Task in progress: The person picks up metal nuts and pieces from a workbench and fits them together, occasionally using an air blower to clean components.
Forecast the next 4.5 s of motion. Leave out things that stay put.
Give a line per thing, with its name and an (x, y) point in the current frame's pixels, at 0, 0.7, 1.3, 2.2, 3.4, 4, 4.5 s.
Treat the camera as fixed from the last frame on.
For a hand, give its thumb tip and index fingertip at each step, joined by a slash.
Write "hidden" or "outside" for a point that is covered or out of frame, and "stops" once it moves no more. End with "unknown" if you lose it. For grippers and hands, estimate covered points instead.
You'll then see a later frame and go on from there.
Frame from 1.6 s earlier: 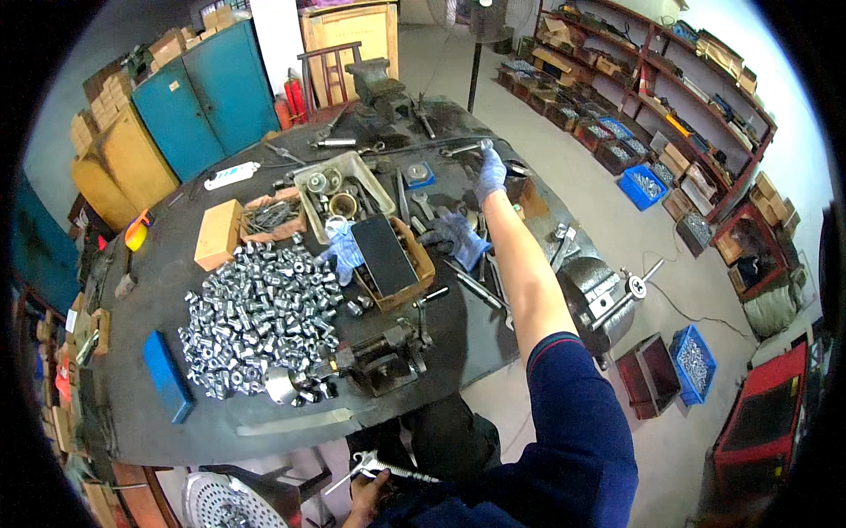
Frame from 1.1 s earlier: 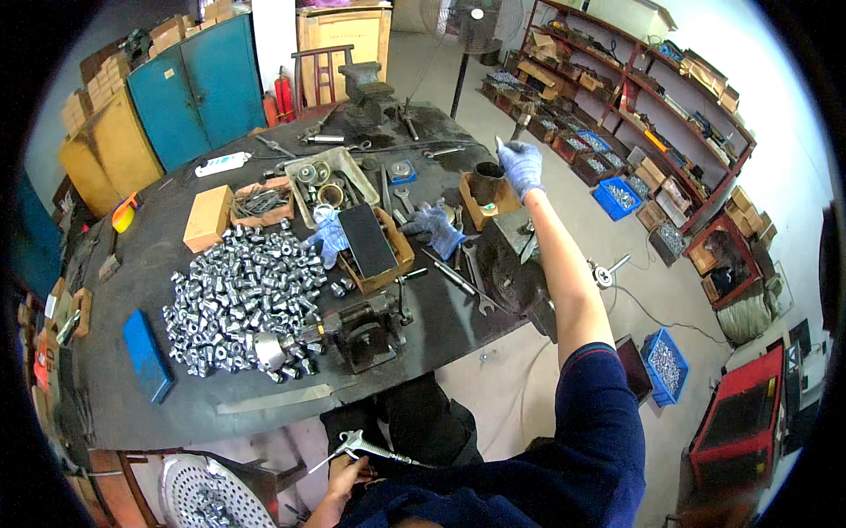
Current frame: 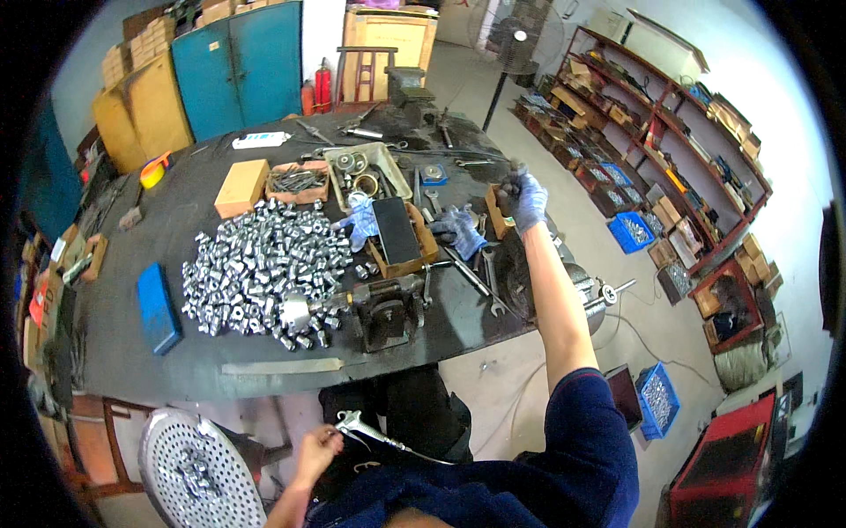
wooden-handled paintbrush: (516, 169) (298, 342) (279, 335) (285, 321) (281, 321) (314, 283) (502, 164)
tapping machine crank handle: (438, 265) (452, 281) (465, 295) (440, 240) (451, 294) (445, 280) (440, 269)
left hand: (340, 438)/(341, 437) (307, 391)/(325, 377) (256, 367)/(255, 363) (260, 351)/(258, 347) (256, 346)/(254, 345) (297, 352)/(318, 340) (339, 363)/(345, 347)
right hand: (520, 167)/(509, 175) (337, 392)/(330, 408) (484, 269)/(469, 270) (460, 211)/(443, 218) (478, 249)/(469, 265) (383, 393)/(373, 375) (511, 215)/(489, 222)

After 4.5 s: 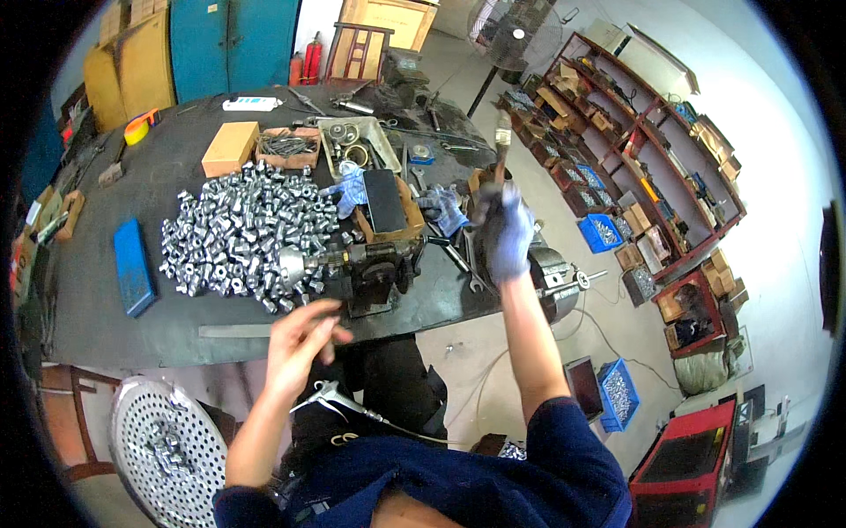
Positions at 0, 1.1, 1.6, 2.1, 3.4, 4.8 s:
metal air blow gun: (330, 395) (330, 395) (330, 395) (330, 395) (375, 407) (415, 385)
wooden-handled paintbrush: (502, 145) (476, 169) (518, 196) (501, 199) stops
small silver metal fitting: hidden hidden (263, 318) (229, 351) (294, 410) (313, 415)
left hand: (330, 324)/(336, 309) (269, 319)/(260, 302) (266, 319)/(256, 312) (217, 353)/(220, 342) (293, 413)/(295, 404) (309, 411)/(311, 409)
right hand: (506, 193)/(483, 197) (487, 163)/(479, 165) (497, 170)/(496, 183) (403, 342)/(404, 334) (378, 422)/(385, 418) (423, 405)/(421, 395)

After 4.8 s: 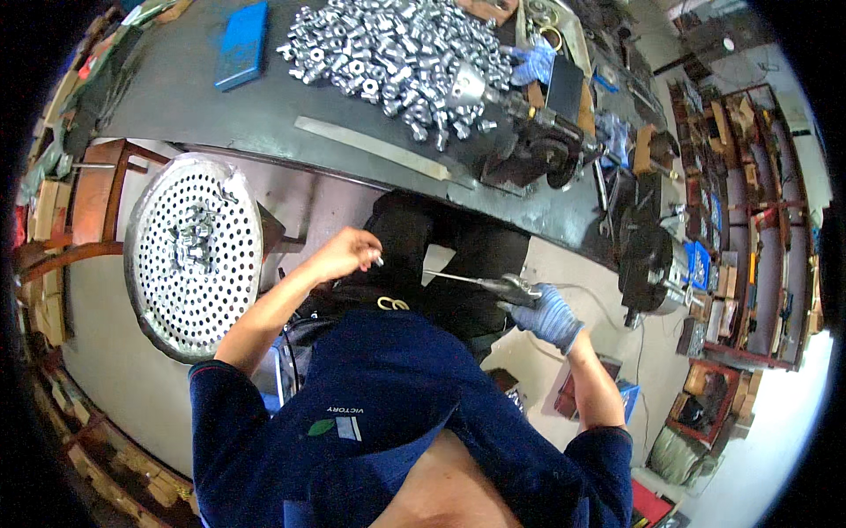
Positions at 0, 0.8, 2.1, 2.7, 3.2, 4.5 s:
metal air blow gun: (508, 286) (515, 205) (508, 178) (491, 202) (472, 201) (465, 269)
small silver metal fitting: (377, 259) (392, 198) (336, 106) (340, 116) stops
small silver metal fitting: hidden hidden hidden (334, 88) (320, 87) (356, 239)
left hand: (377, 253)/(379, 252) (392, 191)/(396, 191) (339, 94)/(331, 91) (344, 96)/(337, 96) (326, 88)/(323, 86) (357, 231)/(361, 228)
right hand: (501, 312)/(503, 299) (502, 225)/(516, 225) (492, 192)/(502, 193) (472, 215)/(474, 205) (454, 217)/(471, 219) (454, 289)/(455, 277)

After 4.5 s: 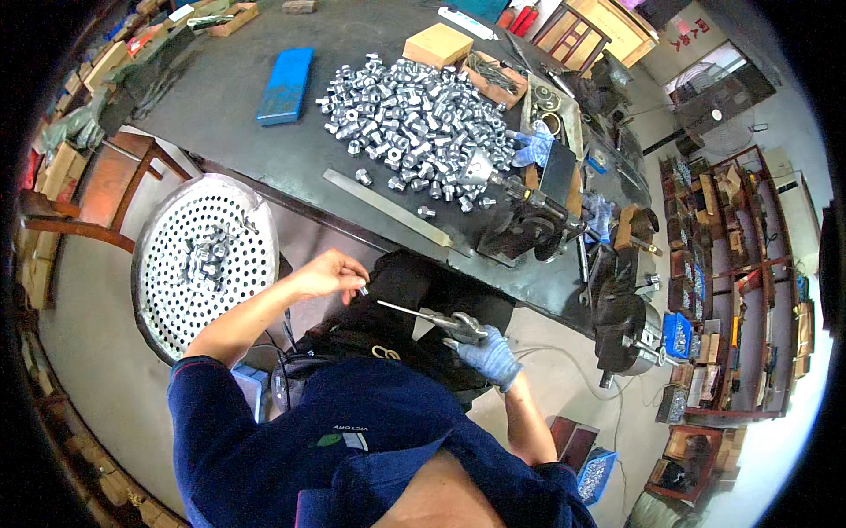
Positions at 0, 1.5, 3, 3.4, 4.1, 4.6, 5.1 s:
metal air blow gun: (457, 325) (414, 310) stops
tapping machine crank handle: hidden (591, 215) (598, 213) (572, 280) (596, 274) (563, 276) (568, 273)
small silver metal fitting: (364, 177) (364, 177) (364, 177) (364, 177) (364, 177) (370, 177) (460, 161)
small silver metal fitting: (362, 288) (464, 165) (465, 162) (365, 182) hidden hidden hidden
left hand: (365, 281)/(368, 279) (463, 165)/(469, 161) (468, 153)/(465, 164) (358, 175)/(359, 180) (351, 179)/(337, 176) (374, 184)/(370, 175) (460, 158)/(461, 162)
right hand: (444, 344)/(446, 334) (602, 206)/(595, 202) (612, 206)/(602, 204) (603, 260)/(588, 258) (629, 262)/(612, 263) (592, 259)/(578, 265) (598, 257)/(581, 259)

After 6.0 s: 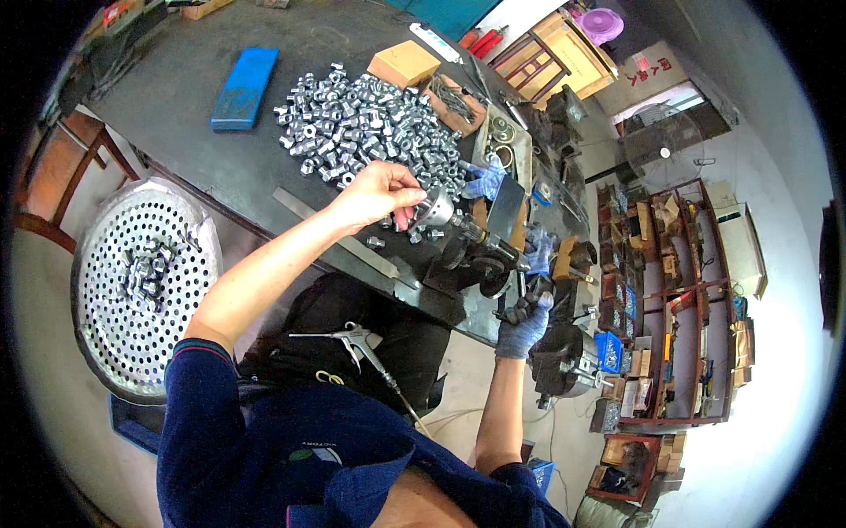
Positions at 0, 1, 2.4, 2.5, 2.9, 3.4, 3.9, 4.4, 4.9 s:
tapping machine crank handle: (517, 313) (543, 293) (537, 246) (547, 262) (508, 281) (544, 293) (503, 297) (502, 303) (501, 305)
small silver metal fitting: (420, 201) (421, 200) (422, 196) (424, 197) (403, 194) (139, 250) hidden hidden hidden
small silver metal fitting: (344, 211) (344, 211) (344, 211) (344, 211) (344, 211) (344, 211) (347, 204) (381, 191) (416, 200)
left hand: (422, 194)/(419, 199) (418, 197)/(418, 197) (421, 194)/(418, 196) (418, 192)/(414, 196) (398, 191)/(396, 193) (146, 249)/(140, 240) (339, 213)/(348, 195) (377, 199)/(382, 189) (416, 201)/(415, 195)
right hand: (549, 295)/(532, 298) (577, 272)/(559, 274) (558, 235)/(549, 240) (574, 252)/(559, 255) (530, 269)/(518, 261) (581, 279)/(563, 281) (531, 280)/(516, 283) (534, 284)/(517, 286) (537, 289)/(518, 293)

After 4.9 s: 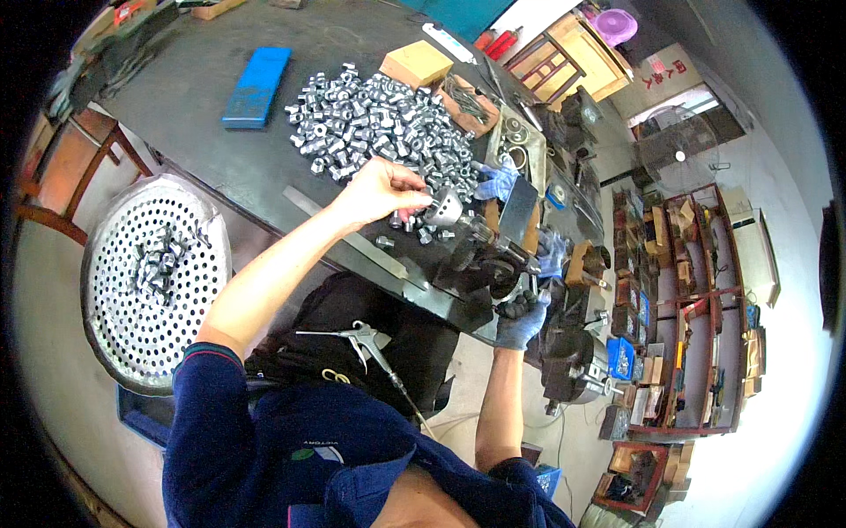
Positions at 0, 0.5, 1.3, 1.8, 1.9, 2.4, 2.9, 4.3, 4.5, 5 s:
tapping machine crank handle: (513, 309) (541, 311) (516, 290) (550, 247) (559, 262) (524, 275) (551, 302) (515, 298) (516, 299) (545, 309)
small silver metal fitting: (427, 201) (426, 199) (427, 201) (427, 197) (426, 198) (408, 192) (158, 263) hidden hidden hidden
small silver metal fitting: hidden hidden hidden hidden hidden hidden (376, 212) (430, 196) stops
left hand: (427, 201)/(427, 195) (423, 207)/(431, 192) (427, 202)/(435, 194) (427, 197)/(432, 191) (427, 197)/(432, 191) (403, 193)/(406, 188) (160, 268)/(159, 261) (430, 190)/(430, 197) (432, 193)/(432, 196) (422, 203)/(430, 194)
right hand: (550, 294)/(530, 297) (581, 296)/(559, 297) (531, 275)/(524, 262) (567, 238)/(558, 237) (585, 250)/(572, 251) (540, 260)/(533, 254) (588, 290)/(568, 292) (540, 285)/(528, 277) (540, 286)/(527, 283) (581, 293)/(560, 295)

